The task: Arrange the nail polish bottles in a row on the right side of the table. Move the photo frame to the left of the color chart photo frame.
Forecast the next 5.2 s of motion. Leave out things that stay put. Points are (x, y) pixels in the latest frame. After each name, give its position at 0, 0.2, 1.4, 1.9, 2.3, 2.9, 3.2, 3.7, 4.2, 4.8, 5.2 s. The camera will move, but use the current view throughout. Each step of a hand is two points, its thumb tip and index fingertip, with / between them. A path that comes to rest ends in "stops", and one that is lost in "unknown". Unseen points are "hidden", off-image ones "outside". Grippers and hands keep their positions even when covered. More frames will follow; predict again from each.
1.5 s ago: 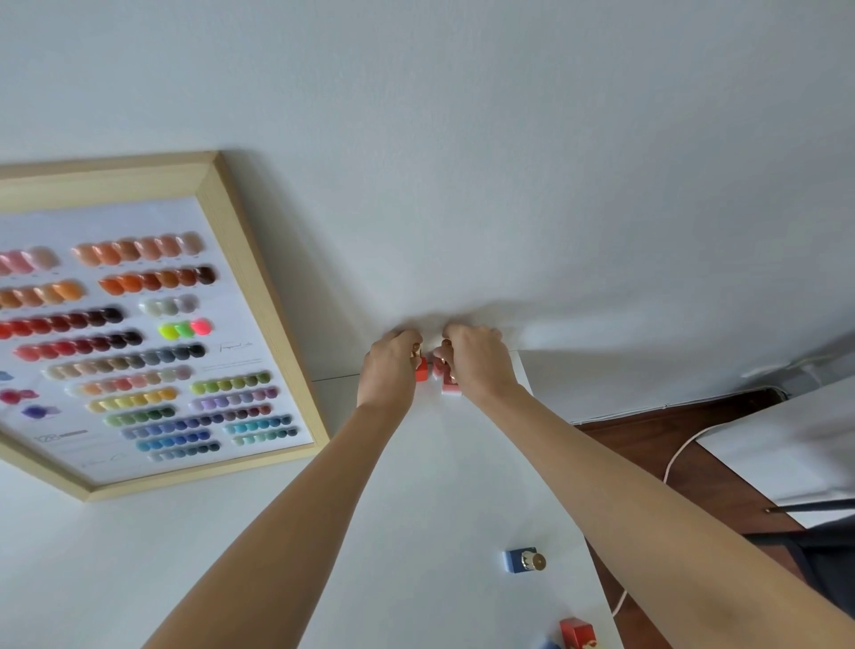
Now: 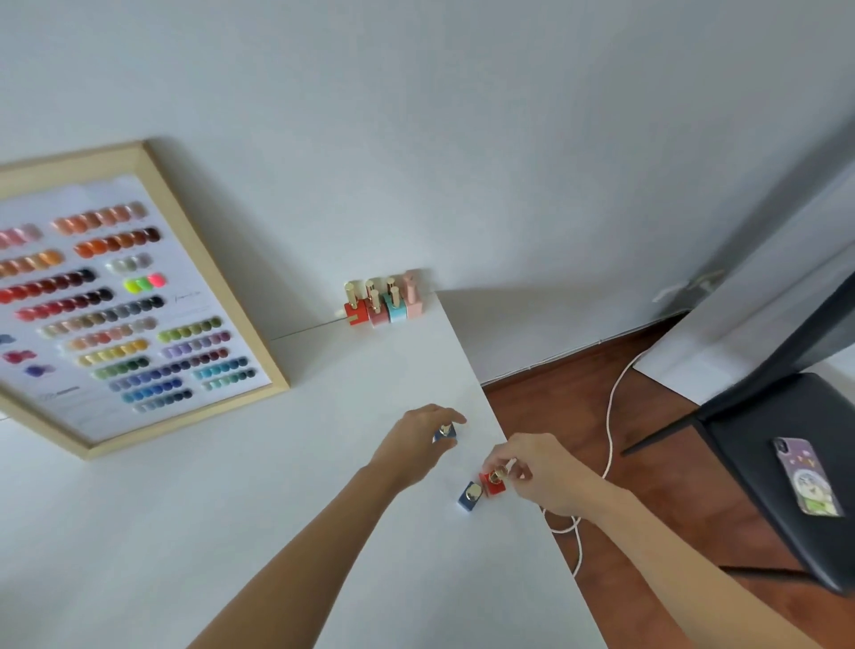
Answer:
blue nail polish bottle: (444, 432) (450, 446) hidden hidden hidden hidden (331, 306) (340, 306) (341, 304) hidden hidden
blue nail polish bottle: (470, 495) (470, 495) (468, 495) (393, 424) (346, 343) (343, 326) (340, 323) (347, 322) stops
red nail polish bottle: (493, 482) (494, 484) (484, 468) (432, 411) (370, 341) (358, 319) (365, 315) stops
left hand: (453, 434)/(465, 419) (448, 439)/(462, 435) (447, 501)/(465, 478) (373, 424)/(384, 423) (325, 337)/(340, 331) (331, 318)/(346, 306) (345, 334)/(321, 308) (362, 324)/(346, 327) (364, 330)/(345, 331) (329, 388)/(296, 375) (129, 538)/(85, 526)
right hand: (518, 468)/(486, 474) (512, 476)/(487, 479) (488, 457)/(479, 445) (439, 400)/(438, 390) (380, 323)/(375, 322) (356, 306)/(354, 302) (372, 312)/(374, 304) (395, 316)/(413, 299) (401, 320)/(418, 308) (377, 365)/(386, 344) (228, 473)/(235, 449)

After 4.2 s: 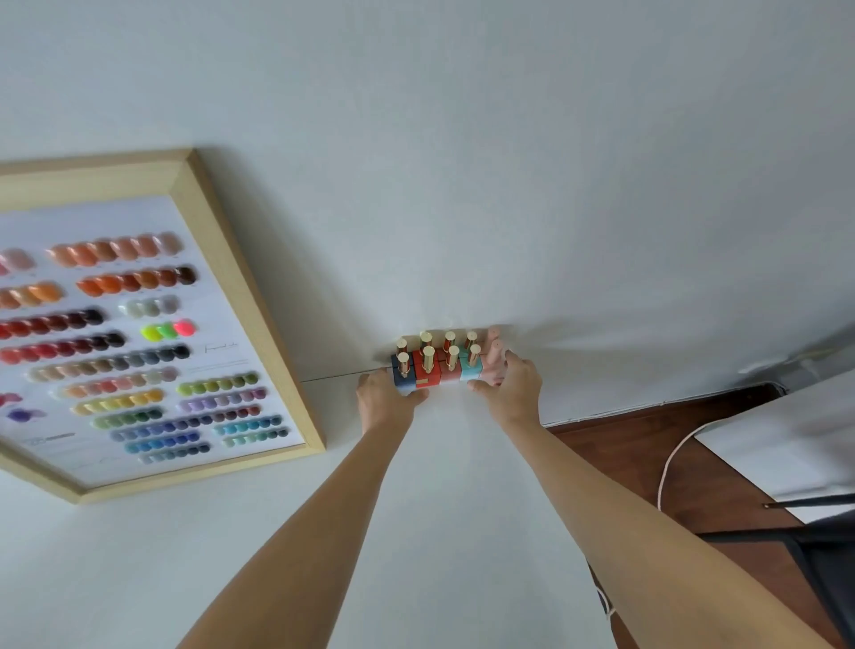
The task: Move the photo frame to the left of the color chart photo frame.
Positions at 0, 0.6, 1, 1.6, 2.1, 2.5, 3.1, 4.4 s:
left hand: (424, 390)/(399, 386) (385, 499)/(342, 464) outside outside outside outside outside outside
right hand: (471, 384)/(493, 373) (450, 471)/(461, 436) (239, 642)/(253, 593) outside outside outside outside outside

